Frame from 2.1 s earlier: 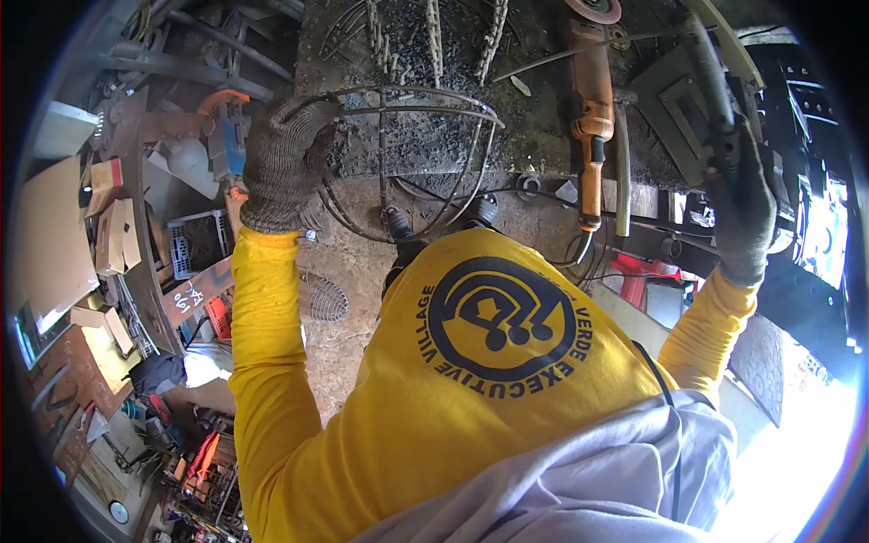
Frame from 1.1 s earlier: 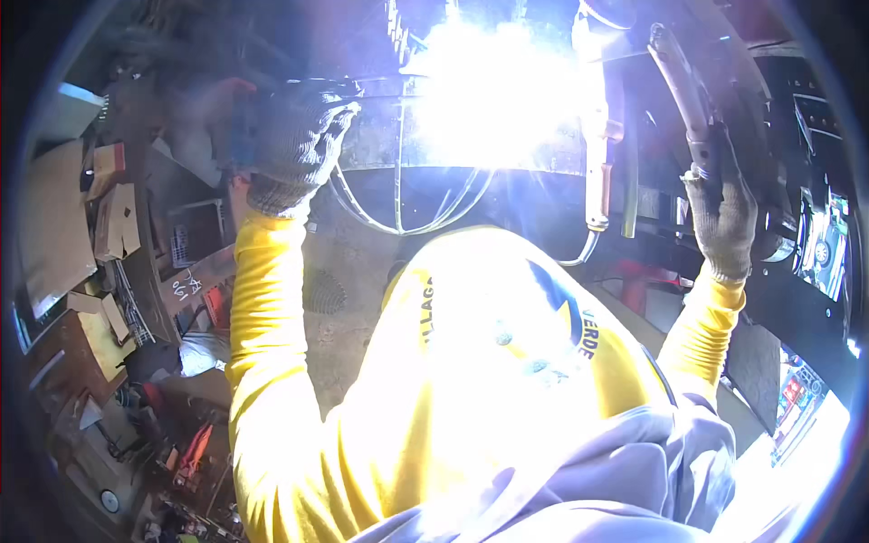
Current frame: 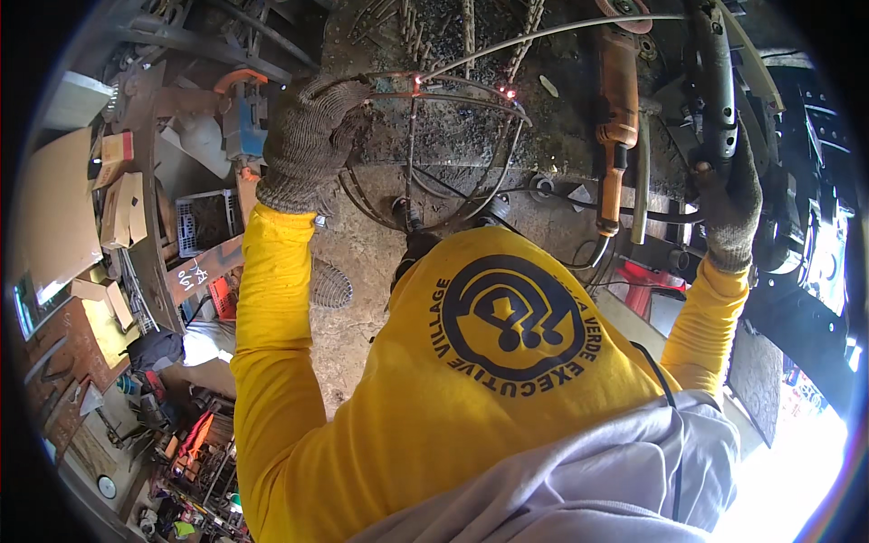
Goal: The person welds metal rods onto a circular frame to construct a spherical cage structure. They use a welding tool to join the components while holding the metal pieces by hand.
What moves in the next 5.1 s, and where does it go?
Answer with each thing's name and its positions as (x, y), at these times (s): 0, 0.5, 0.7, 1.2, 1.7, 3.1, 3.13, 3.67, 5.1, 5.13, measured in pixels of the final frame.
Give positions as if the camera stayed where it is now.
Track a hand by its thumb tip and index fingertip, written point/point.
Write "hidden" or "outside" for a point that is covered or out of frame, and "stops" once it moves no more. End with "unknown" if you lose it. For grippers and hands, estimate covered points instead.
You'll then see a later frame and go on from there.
left hand: (355, 106)/(363, 86) (351, 111)/(365, 84) (349, 103)/(363, 78) (355, 105)/(371, 84) (359, 104)/(365, 83) (347, 100)/(335, 69) (356, 106)/(339, 69) (307, 203)/(303, 203) (390, 319)/(386, 313) (390, 319)/(386, 314)
right hand: (700, 162)/(720, 119) (698, 158)/(717, 114) (695, 160)/(711, 116) (700, 152)/(720, 110) (695, 155)/(711, 110) (707, 152)/(723, 118) (704, 152)/(724, 116) (686, 154)/(705, 107) (701, 144)/(708, 102) (696, 145)/(708, 103)

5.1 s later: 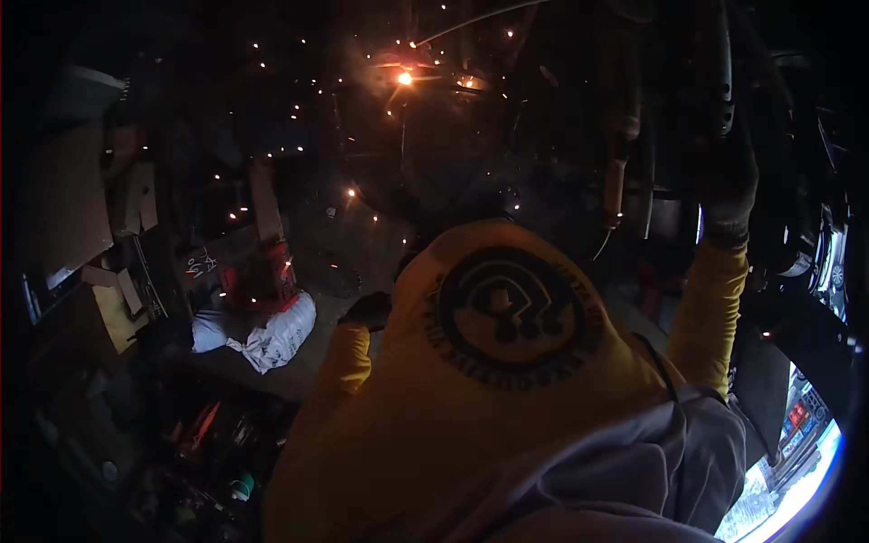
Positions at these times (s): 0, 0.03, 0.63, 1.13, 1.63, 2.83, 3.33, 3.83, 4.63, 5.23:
welding electrode holder with electrode: (718, 71) (716, 71) (695, 71) (692, 72) (686, 71) (689, 64) (682, 66) (712, 67) (798, 304) (776, 298)
left hand: (394, 311)/(391, 305) (394, 311)/(391, 306) (390, 313)/(390, 308) (389, 315)/(391, 310) (392, 317)/(392, 312) (392, 320)/(391, 317) (390, 320)/(390, 317) (389, 318)/(390, 314) (360, 264)/(362, 260) (338, 266)/(341, 262)
right hand: (705, 135)/(712, 93) (700, 137)/(713, 94) (684, 142)/(702, 95) (681, 140)/(702, 92) (686, 138)/(695, 94) (682, 139)/(688, 106) (681, 133)/(681, 117) (689, 132)/(713, 88) (781, 319)/(790, 311) (781, 289)/(780, 295)

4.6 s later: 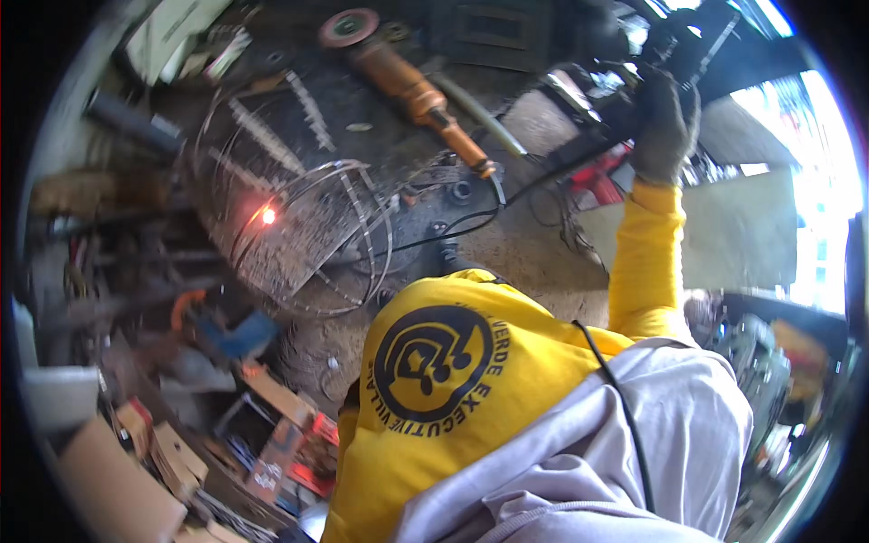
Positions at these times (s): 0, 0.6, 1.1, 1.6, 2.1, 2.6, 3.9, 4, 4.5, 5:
welding electrode holder with electrode: (665, 61) (668, 84) hidden hidden hidden hidden hidden hidden hidden hidden
left hand: (379, 375)/(379, 371) (364, 390)/(364, 385) (375, 386)/(374, 380) (255, 290)/(234, 281) (260, 258)/(243, 253) (251, 259)/(241, 262) (260, 276)/(241, 269) (263, 291)/(241, 283) (294, 320)/(279, 313) (294, 336)/(281, 329)
right hand: (667, 85)/(667, 73) (663, 74)/(669, 79) (637, 74)/(649, 79) (404, 161)/(396, 135) (383, 167)/(383, 145) (378, 174)/(378, 154) (402, 176)/(404, 140) (438, 162)/(453, 117) (481, 140)/(486, 116) (455, 136)/(468, 115)

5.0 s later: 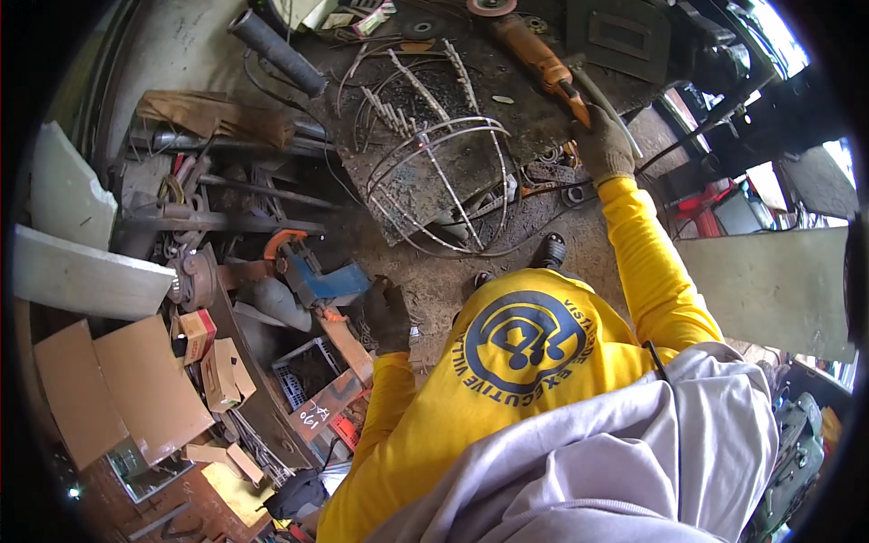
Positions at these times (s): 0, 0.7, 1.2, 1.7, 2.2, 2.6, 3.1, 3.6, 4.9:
short curved metal rod: hidden hidden hidden hidden hidden (372, 20) (353, 5) (325, 54) (437, 163)
left hand: (394, 289)/(383, 280) (406, 318)/(397, 310) (454, 364)/(453, 363) (306, 253)/(307, 254) (360, 60)/(360, 53) (388, 41)/(391, 37) outside (222, 67)/(235, 49) (428, 215)/(406, 196)
right hand: (574, 123)/(585, 106) (568, 130)/(586, 116) (566, 134)/(581, 123) (567, 131)/(578, 120) (575, 131)/(583, 119) (574, 134)/(583, 115) (573, 131)/(580, 115) (571, 123)/(581, 98) (554, 175)/(532, 149)

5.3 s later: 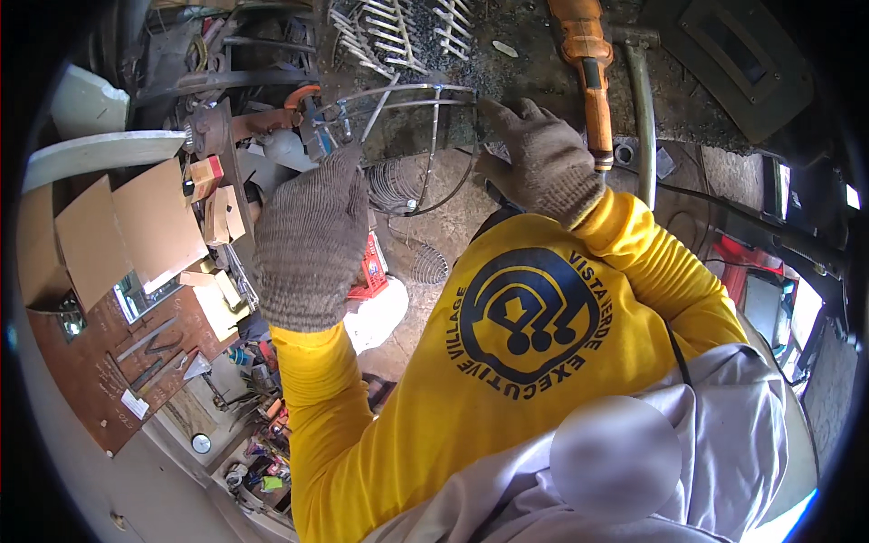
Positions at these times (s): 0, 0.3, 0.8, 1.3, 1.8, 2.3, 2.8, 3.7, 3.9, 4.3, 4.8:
short curved metal rod: (376, 114) (380, 118) (381, 117) (389, 113) (392, 109) (402, 113) (401, 112) (381, 116) (374, 118) (394, 114) (394, 114)
left hand: (354, 181)/(350, 153) (366, 180)/(361, 147) (376, 183)/(368, 150) (376, 192)/(369, 157) (391, 195)/(382, 152) (404, 196)/(393, 153) (403, 194)/(393, 150) (372, 194)/(366, 157) (351, 186)/(354, 154) (388, 196)/(379, 159) (396, 194)/(385, 157)

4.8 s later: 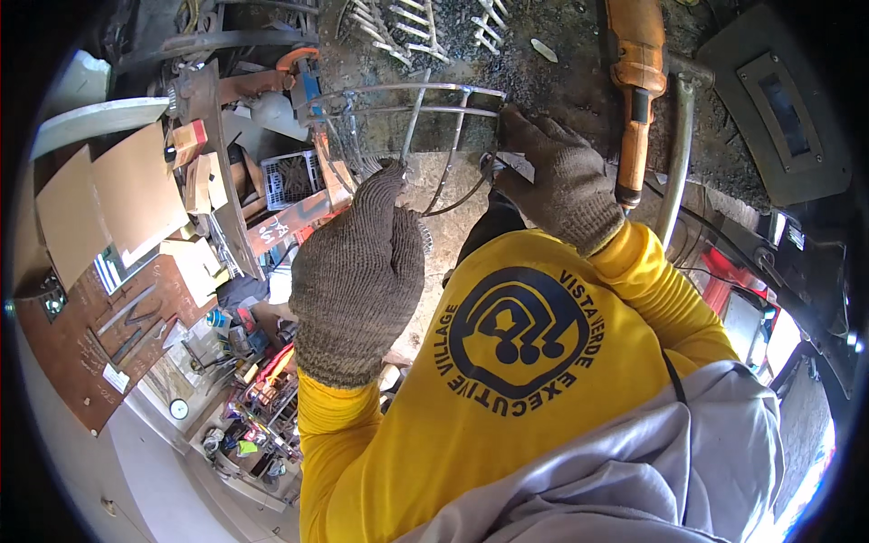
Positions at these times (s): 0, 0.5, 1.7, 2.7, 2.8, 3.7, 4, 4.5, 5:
welding electrode holder with electrode: hidden hidden hidden (834, 320) (837, 306) hidden hidden (773, 108) (733, 99)
left hand: (408, 216)/(397, 171) (413, 217)/(402, 170) (416, 212)/(407, 172) (404, 176)/(392, 153) (396, 180)/(383, 159) (409, 182)/(395, 155) (408, 187)/(397, 160) (411, 201)/(401, 170) (408, 200)/(401, 167)
right hand: (503, 176)/(511, 111) (504, 176)/(509, 111) (532, 195)/(551, 121) (799, 284)/(804, 307) (794, 262)/(801, 274) unknown

